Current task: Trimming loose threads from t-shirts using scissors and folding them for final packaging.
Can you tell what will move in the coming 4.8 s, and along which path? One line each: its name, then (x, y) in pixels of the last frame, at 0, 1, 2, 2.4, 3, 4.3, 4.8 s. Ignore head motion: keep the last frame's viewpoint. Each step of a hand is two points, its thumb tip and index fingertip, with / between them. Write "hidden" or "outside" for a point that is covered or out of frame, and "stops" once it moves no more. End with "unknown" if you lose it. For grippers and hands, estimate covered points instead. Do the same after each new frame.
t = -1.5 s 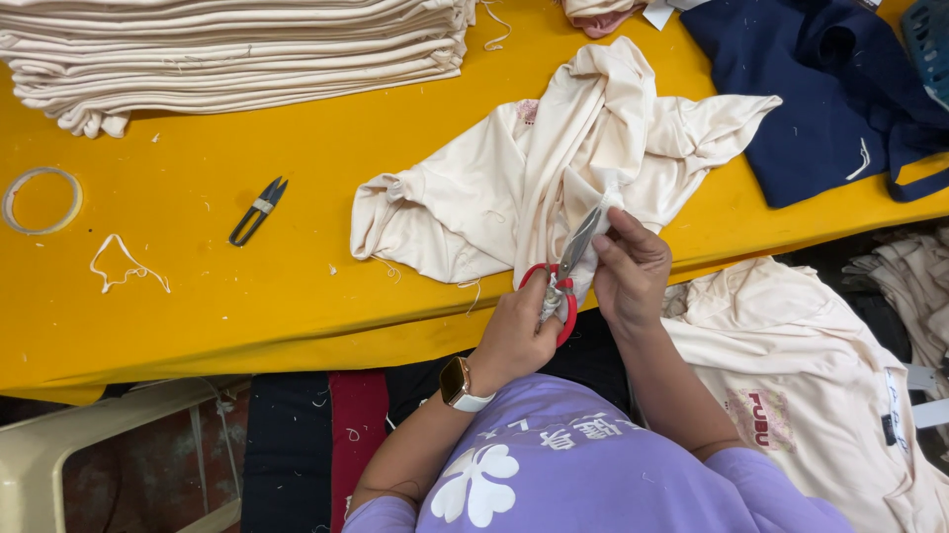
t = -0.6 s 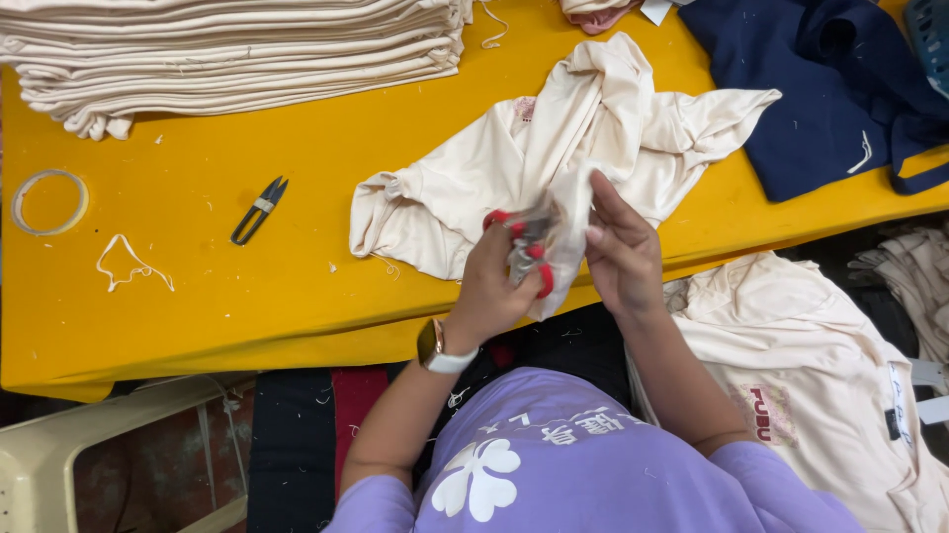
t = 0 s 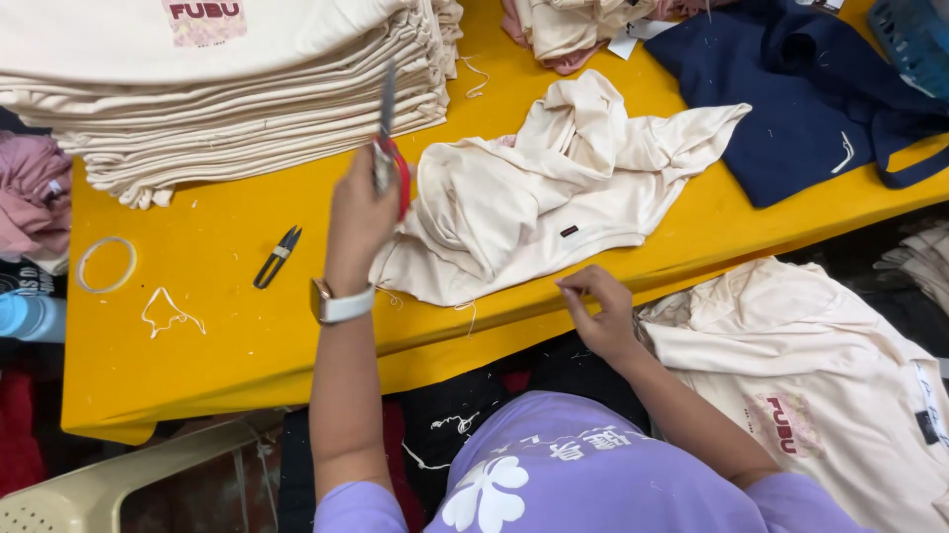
cream t-shirt: (541, 195) (523, 193) (520, 180) (518, 186) (518, 190) stops
red-handled scissors: (387, 145) (338, 258) (420, 270) (436, 288) (468, 324) (529, 295) (533, 294)
left hand: (394, 170)/(389, 161) (373, 279)/(357, 264) (459, 289)/(439, 283) (473, 308)/(452, 302) (478, 352)/(464, 343) (526, 324)/(516, 310) (527, 324)/(521, 308)
right hand: (567, 280)/(563, 281) (615, 158)/(627, 141) (552, 189)/(562, 150) (540, 205)/(552, 167) (524, 233)/(538, 189) (560, 267)/(581, 216) (556, 264)/(575, 214)

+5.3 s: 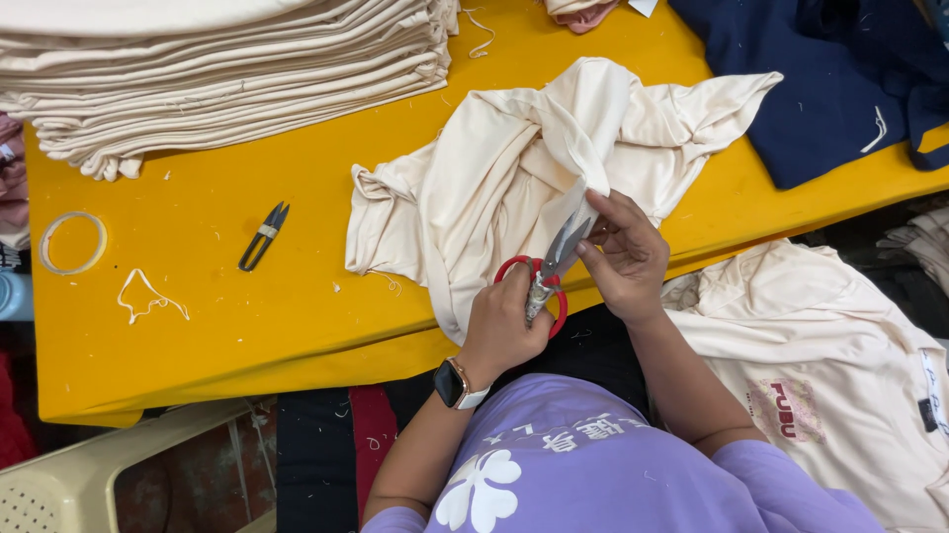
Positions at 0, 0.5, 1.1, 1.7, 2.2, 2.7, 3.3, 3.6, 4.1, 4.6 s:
red-handled scissors: (546, 275) (548, 277) (551, 277) (554, 276) (555, 275) (560, 271) stops
left hand: (541, 309)/(536, 291) (542, 311)/(538, 293) (548, 313)/(541, 297) (551, 311)/(545, 295) (549, 314)/(545, 295) (553, 315)/(556, 294) (561, 309)/(559, 286) (562, 310)/(553, 287) stops
right hand: (577, 241)/(596, 195) (581, 239)/(598, 194) (587, 235)/(603, 193) (586, 235)/(607, 187) (595, 225)/(607, 194) (599, 230)/(618, 184) (596, 232)/(618, 181) (590, 237)/(615, 179) (597, 232)/(619, 182) (600, 228)/(620, 185)

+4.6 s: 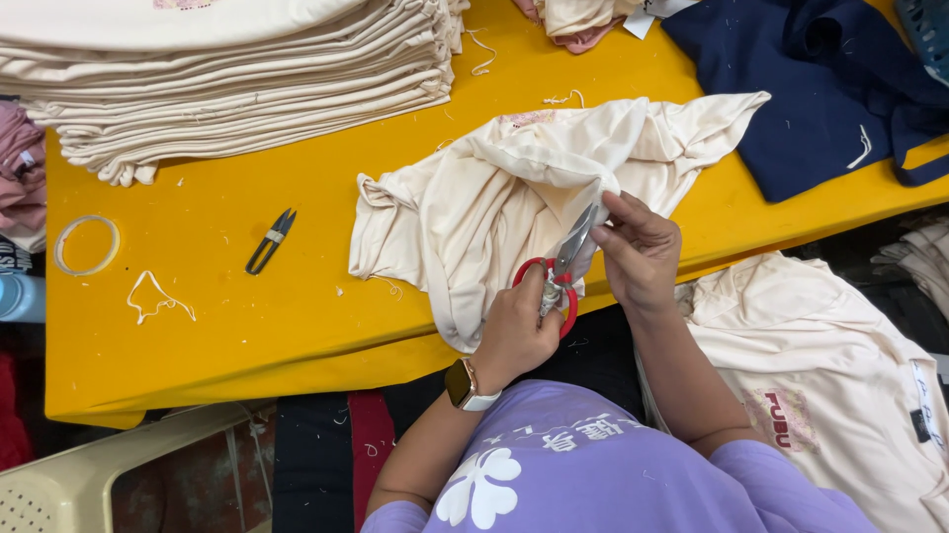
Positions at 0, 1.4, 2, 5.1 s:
cream t-shirt: (529, 197) (525, 197) (525, 192) outside
red-handled scissors: (559, 274) (561, 267) (529, 247) (234, 238)
left hand: (553, 312)/(548, 293) (562, 312)/(555, 286) (553, 283)/(543, 244) (103, 98)/(6, 79)
right hand: (595, 236)/(614, 195) (591, 244)/(619, 190) (596, 241)/(617, 182) (877, 33)/(882, 24)

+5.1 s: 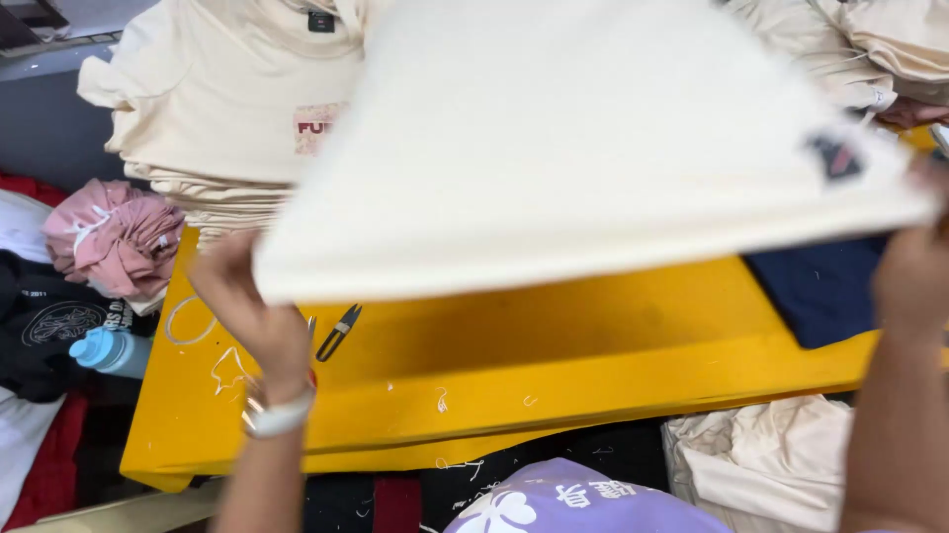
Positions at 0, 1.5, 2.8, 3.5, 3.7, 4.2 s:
cream t-shirt: (578, 133) (553, 233) (533, 228) stops
left hand: (268, 253)/(215, 243) (370, 390)/(358, 386) (414, 397)/(402, 383) (324, 360)/(301, 344) (350, 341)/(321, 330) (522, 279)/(515, 269)
right hand: (889, 229)/(892, 224) (783, 348)/(789, 333) (711, 284)/(706, 285) stops

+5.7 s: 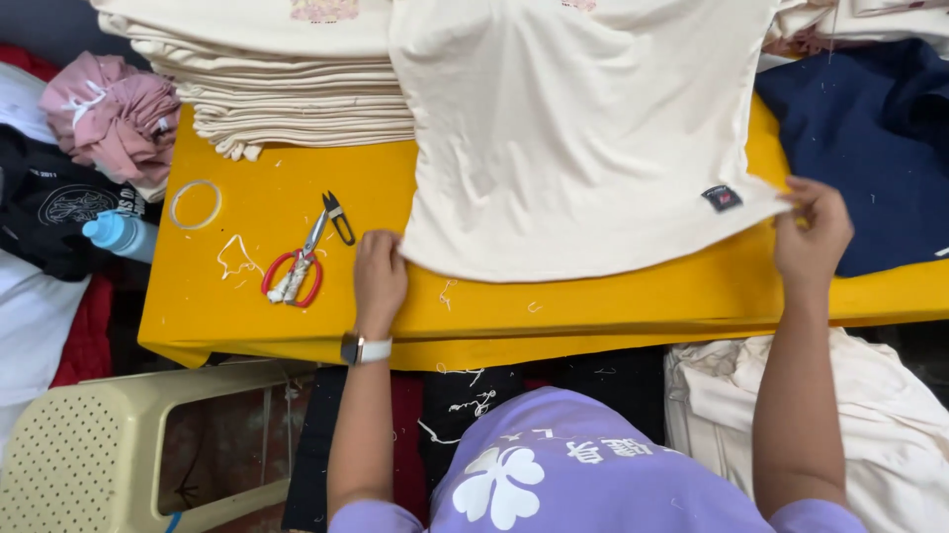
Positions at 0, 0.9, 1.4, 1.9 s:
cream t-shirt: (578, 111) (579, 162) (558, 271) (555, 268)
right hand: (793, 207)/(788, 190) outside (739, 121)/(752, 114) (770, 200)/(756, 230)

